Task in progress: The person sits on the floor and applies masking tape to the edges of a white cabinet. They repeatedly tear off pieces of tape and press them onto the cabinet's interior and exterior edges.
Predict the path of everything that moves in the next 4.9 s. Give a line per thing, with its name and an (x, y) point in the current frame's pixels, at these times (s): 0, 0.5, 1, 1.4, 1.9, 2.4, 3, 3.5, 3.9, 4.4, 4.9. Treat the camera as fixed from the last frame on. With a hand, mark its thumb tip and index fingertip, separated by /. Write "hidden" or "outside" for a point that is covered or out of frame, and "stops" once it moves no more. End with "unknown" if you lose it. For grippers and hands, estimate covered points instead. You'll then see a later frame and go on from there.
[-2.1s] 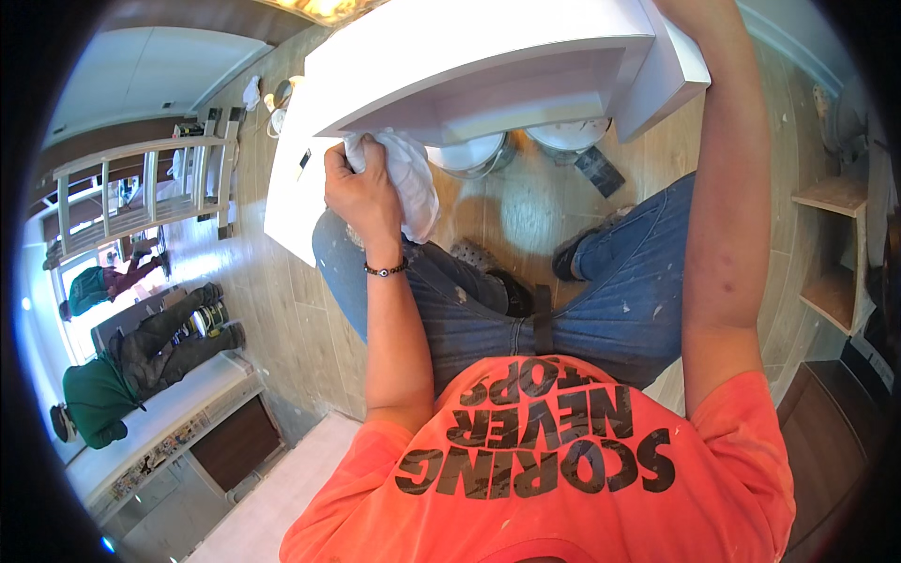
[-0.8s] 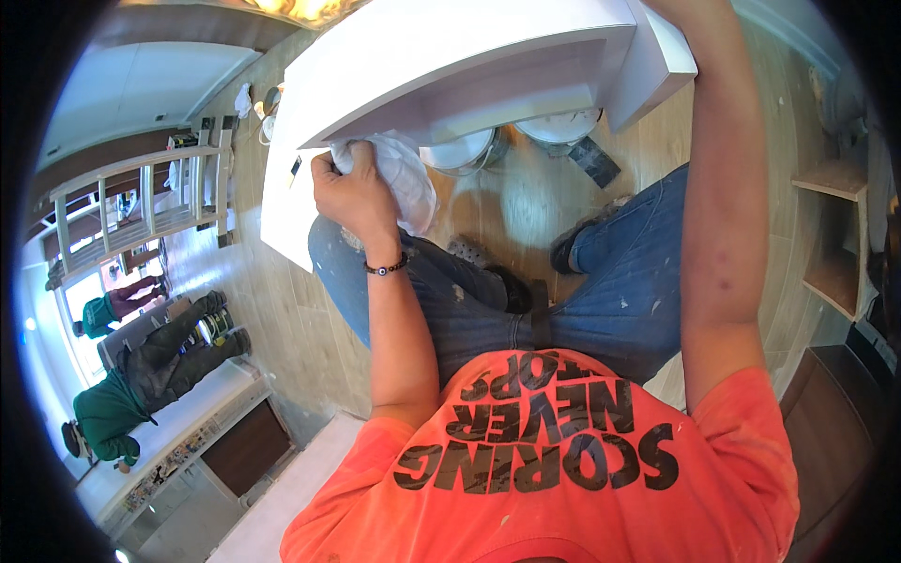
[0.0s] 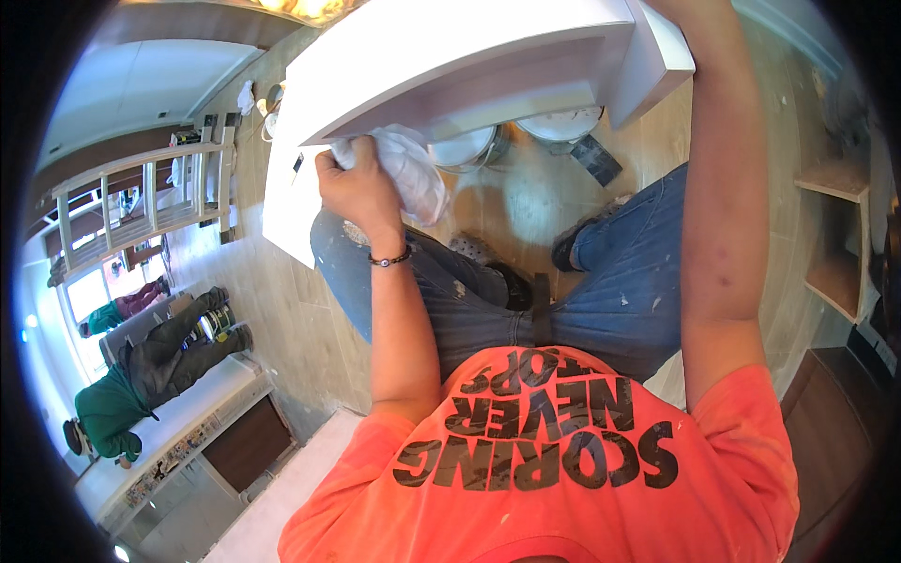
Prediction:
white cloth rag: (408, 172) (278, 234) (291, 233) stops
masking tape roll: hidden hidden hidden outside (366, 233) (432, 180) (434, 166) (433, 150) (482, 136) (501, 171) (593, 172)
left hand: (365, 138)/(359, 144) (243, 203)/(249, 195) (287, 220)/(286, 223) (288, 212)/(269, 219) (351, 280)/(305, 230) (424, 211)/(414, 200) (407, 187)/(397, 177) (378, 171)/(345, 158) (509, 64)/outside (646, 72)/(701, 41) (647, 25)/outside

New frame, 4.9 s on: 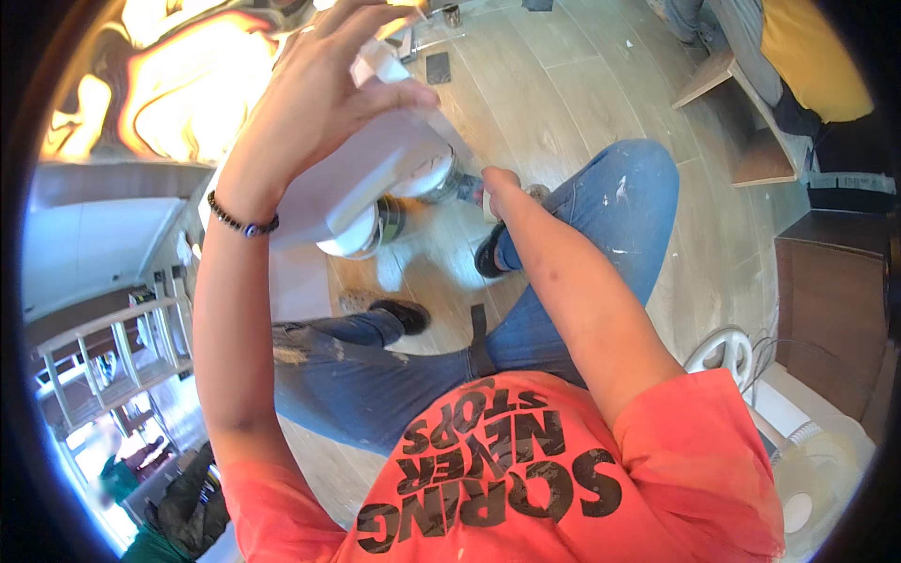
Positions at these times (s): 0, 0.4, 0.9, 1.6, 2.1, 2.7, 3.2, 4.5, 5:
masking tape roll: (491, 203) (473, 174) (463, 167) (442, 66) (455, 60) (501, 82) (457, 169) (434, 190) (384, 207)
white cabinet drawer: (359, 162) (344, 135) (330, 149) (263, 174) (307, 178) stops
left hand: (422, 73)/(417, 6) outside/(328, 16) (302, 23)/(242, 7) (121, 211)/(107, 193) (183, 219)/(168, 204) (166, 245)/(175, 235) (393, 264)/(361, 228) (422, 181)/(428, 196) (382, 201)/(381, 197)
right hand: (484, 173)/(481, 175) (478, 136)/(474, 142) (457, 127)/(453, 133) (417, 7)/(423, 9) (438, 8)/(424, 9) (494, 41)/(501, 38) (445, 145)/(453, 135) (429, 165)/(432, 163) (389, 181)/(392, 182)

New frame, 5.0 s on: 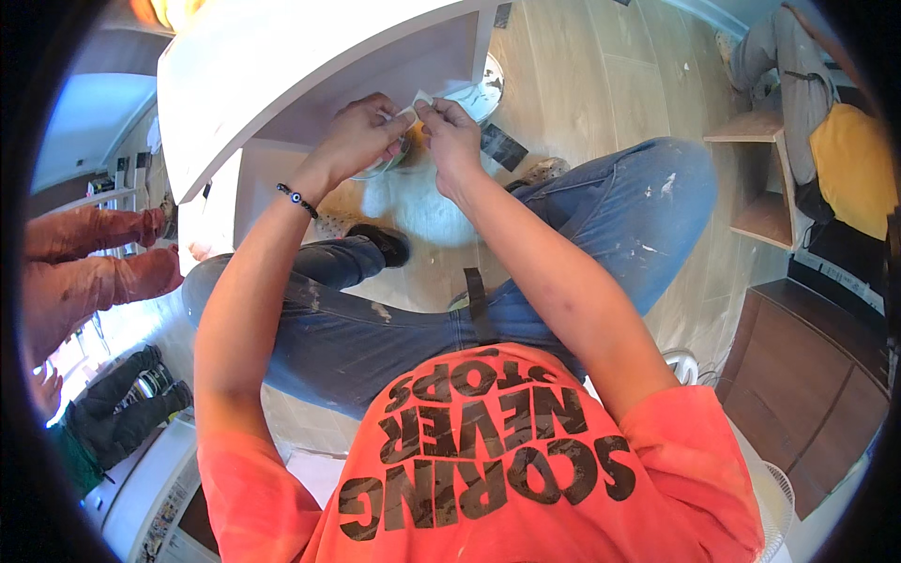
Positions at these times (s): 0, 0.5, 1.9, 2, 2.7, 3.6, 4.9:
masking tape roll: (404, 129) (407, 111) hidden hidden hidden hidden hidden
left hand: (407, 121)/(403, 118) (422, 98)/(420, 103) (466, 77)/(434, 82) (465, 78)/(432, 83) (465, 76)/(435, 81) (476, 68)/(453, 65) (472, 72)/(449, 70)
right hand: (419, 104)/(420, 106) (434, 93)/(435, 98) (477, 91)/(487, 85) (477, 93)/(486, 88) (475, 89)/(471, 92) (470, 89)/(467, 91) (468, 87)/(479, 91)

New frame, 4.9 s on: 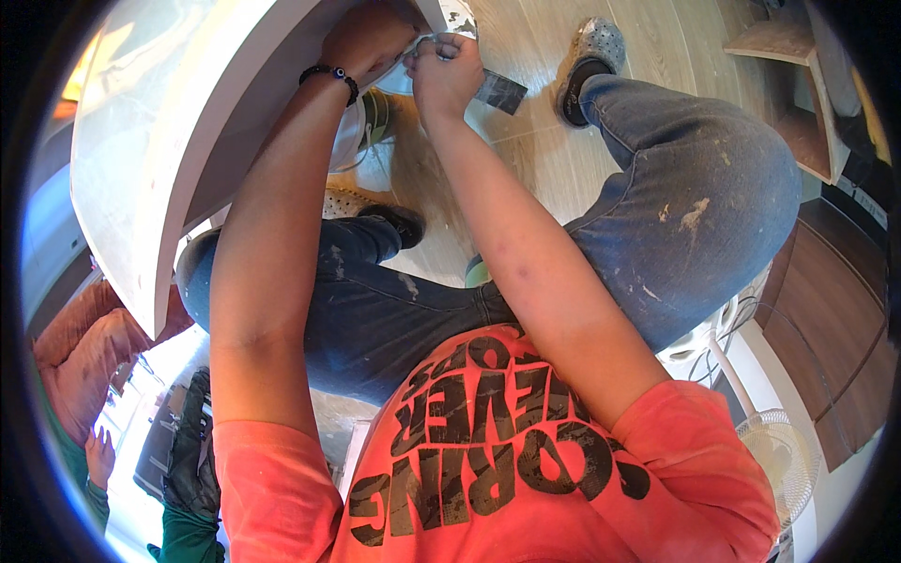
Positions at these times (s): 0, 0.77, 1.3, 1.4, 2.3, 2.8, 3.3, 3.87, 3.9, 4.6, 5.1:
left hand: (420, 26)/(395, 30) (419, 26)/(398, 20) (378, 49)/(349, 60) (363, 58)/(336, 67) (374, 65)/(353, 87) (373, 64)/(348, 72) (368, 70)/(344, 74) (370, 69)/(345, 75) (370, 69)/(345, 74) (369, 69)/(342, 74) (364, 77)/(340, 92)
right hand: (422, 43)/(437, 43) (423, 37)/(439, 39) (419, 29)/(441, 37) (423, 26)/(443, 35) (426, 26)/(448, 34) (428, 24)/(449, 34) (423, 29)/(446, 34) (406, 41)/(446, 36) (405, 42)/(446, 37) (394, 54)/(444, 42) (395, 54)/(445, 41)

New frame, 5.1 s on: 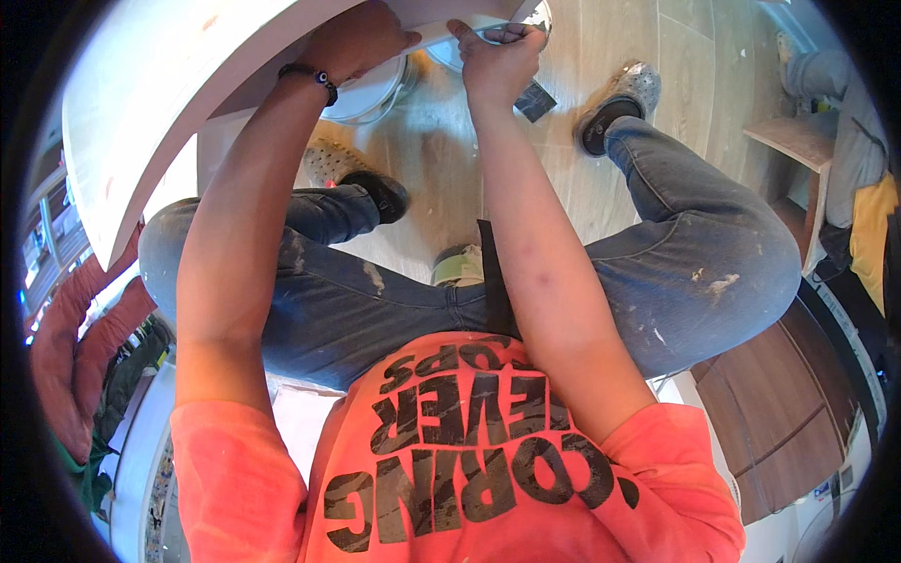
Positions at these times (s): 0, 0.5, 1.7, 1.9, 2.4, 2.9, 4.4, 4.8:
left hand: (413, 38)/(379, 45) (410, 41)/(380, 54) (423, 37)/(388, 44) (418, 35)/(388, 35) (380, 39)/(357, 40) (377, 42)/(342, 55) (389, 58)/(356, 46) (390, 58)/(357, 45)
right hand: (453, 26)/(508, 33) (450, 26)/(504, 33) (424, 38)/(540, 20) (426, 36)/(539, 21) (431, 39)/(544, 20) (431, 30)/(533, 18) (432, 30)/(539, 15) (429, 36)/(536, 23)

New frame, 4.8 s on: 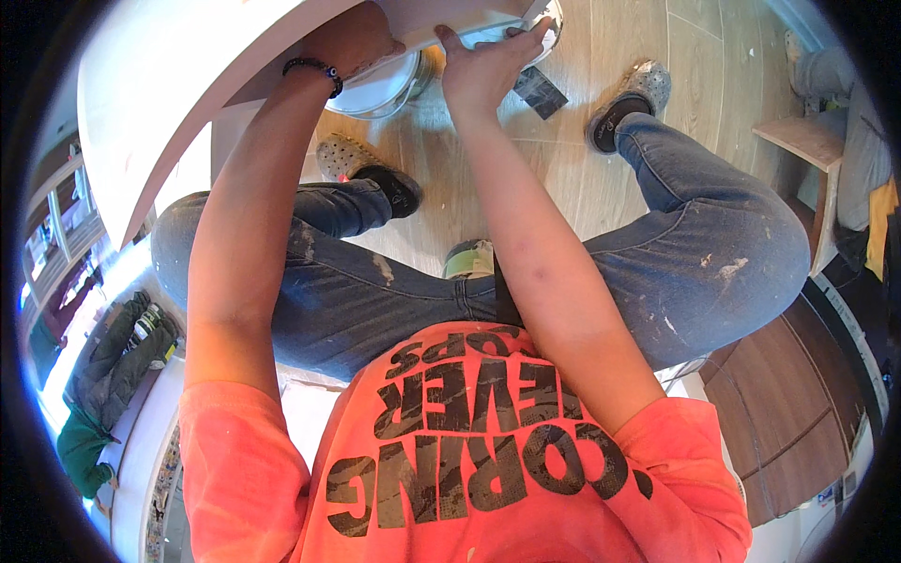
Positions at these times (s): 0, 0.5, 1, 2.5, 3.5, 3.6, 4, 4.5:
masking tape roll: hidden hidden hidden hidden (336, 63) (340, 59) (310, 69) (282, 88)
left hand: (402, 53)/(369, 40) (414, 41)/(383, 30) (422, 34)/(394, 28) (401, 203)/(398, 196) (332, 45)/(344, 45) (355, 43)/(355, 38) (351, 74)/(343, 55) (323, 88)/(315, 62)
right hand: (441, 32)/(545, 19) (433, 76)/(439, 27) (434, 89)/(422, 41) (424, 110)/(399, 79) (417, 77)/(387, 53) (419, 78)/(389, 54) (417, 74)/(377, 47) (422, 75)/(380, 52)

